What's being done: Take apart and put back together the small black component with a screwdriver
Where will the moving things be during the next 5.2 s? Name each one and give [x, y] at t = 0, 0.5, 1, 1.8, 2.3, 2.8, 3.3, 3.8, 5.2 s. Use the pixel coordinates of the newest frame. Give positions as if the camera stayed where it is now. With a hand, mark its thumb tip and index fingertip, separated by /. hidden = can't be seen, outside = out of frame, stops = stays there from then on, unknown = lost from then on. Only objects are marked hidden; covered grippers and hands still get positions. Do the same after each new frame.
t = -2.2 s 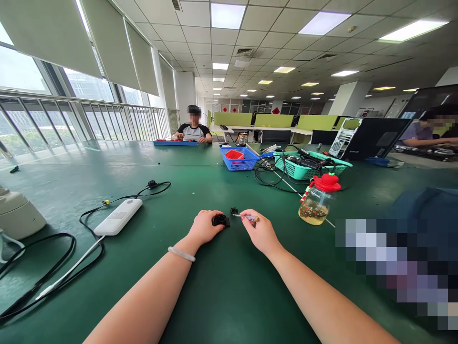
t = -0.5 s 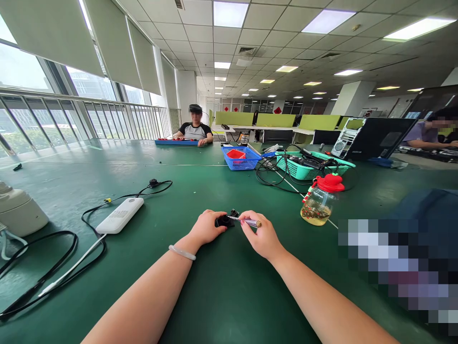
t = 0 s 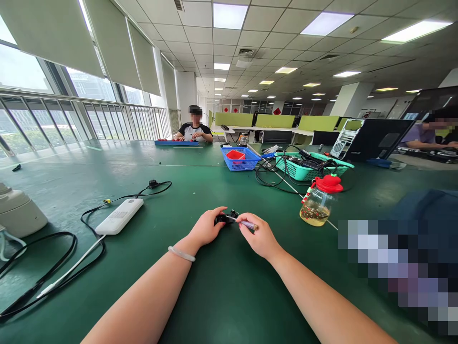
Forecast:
small screwdriver with clear handle: [244, 223] [251, 214] [249, 216] [259, 215] stops
black component body: [223, 219] [222, 221] [222, 222] [229, 227] [157, 269] [134, 266] [109, 263] [109, 262] hidden
small black cap piece: [234, 214] [234, 214] [234, 214] hidden hidden hidden [90, 258] [102, 257] hidden
left hand: [222, 222]/[227, 208] [216, 219]/[217, 214] [224, 224]/[228, 217] [235, 230]/[236, 226] [160, 273]/[167, 265] unknown
right hand: [241, 223]/[237, 223] [248, 214]/[245, 214] [247, 215]/[244, 217] [261, 206]/[257, 213] stops

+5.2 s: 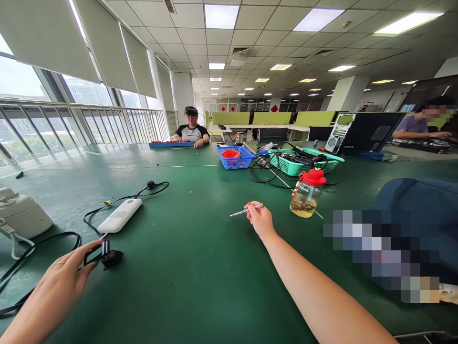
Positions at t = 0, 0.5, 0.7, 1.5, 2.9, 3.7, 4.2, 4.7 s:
small screwdriver with clear handle: [245, 210] [245, 210] [245, 210] [244, 210] [224, 237] stops
black component body: hidden [113, 255] [112, 254] [113, 251] [213, 217] stops
right hand: [247, 202]/[245, 210] [246, 202]/[244, 210] [246, 202]/[244, 210] [245, 203]/[242, 209] [220, 234]/[219, 237] [222, 234]/[219, 235] stops

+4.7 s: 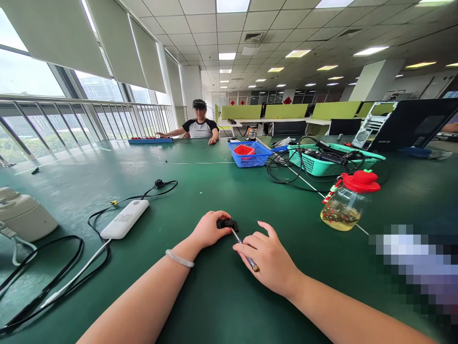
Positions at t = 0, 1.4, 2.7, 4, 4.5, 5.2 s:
small screwdriver with clear handle: [245, 251] [250, 239] [252, 241] [256, 235] [256, 229] [239, 245]
small black cap piece: hidden [235, 219] [242, 214] stops
right hand: [244, 249]/[236, 252] [245, 238]/[239, 237] [244, 242]/[240, 246] [251, 233]/[249, 237] [254, 227]/[253, 222] [249, 257]/[236, 264]

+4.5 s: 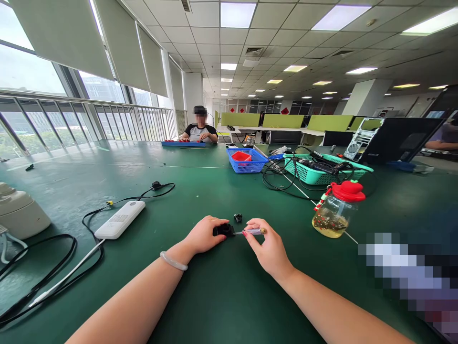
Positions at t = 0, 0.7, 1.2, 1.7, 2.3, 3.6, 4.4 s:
small screwdriver with clear handle: [250, 232] [233, 247] [237, 245] [240, 248] [239, 248] [245, 235] [254, 223]
left hand: [225, 237]/[230, 222] [224, 236]/[230, 222] [228, 242]/[232, 224] [229, 243]/[234, 227] [229, 244]/[234, 227] [228, 232]/[232, 218] [217, 229]/[220, 220]
right hand: [248, 230]/[247, 225] [242, 259]/[230, 265] [240, 253]/[234, 253] [237, 250]/[232, 249] [241, 249]/[233, 249] [245, 238]/[241, 234] [254, 223]/[249, 220]

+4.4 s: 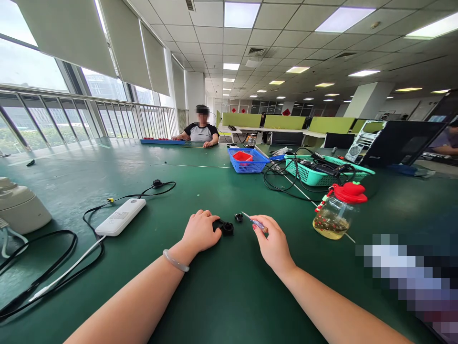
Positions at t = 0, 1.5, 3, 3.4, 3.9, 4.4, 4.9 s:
small screwdriver with clear handle: [255, 223] [251, 224] [248, 243] [244, 249] [249, 239] stops
left hand: [218, 228]/[221, 220] [220, 226]/[228, 218] [234, 245]/[231, 223] [232, 242]/[231, 223] stops
right hand: [256, 222]/[250, 219] [253, 226]/[249, 221] [248, 242]/[243, 240] [242, 250]/[238, 249] [251, 241]/[246, 240] [248, 242]/[244, 240] [247, 239]/[243, 237]

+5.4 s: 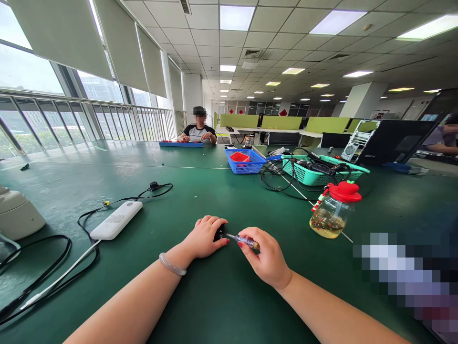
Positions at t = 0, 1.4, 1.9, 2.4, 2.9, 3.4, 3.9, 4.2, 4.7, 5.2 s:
small screwdriver with clear handle: [243, 240] [240, 224] stops
black component body: hidden [182, 272] [91, 279] [92, 275] [92, 275] [94, 273] stops
small black cap piece: hidden hidden hidden hidden [71, 276] [81, 267] hidden hidden hidden hidden

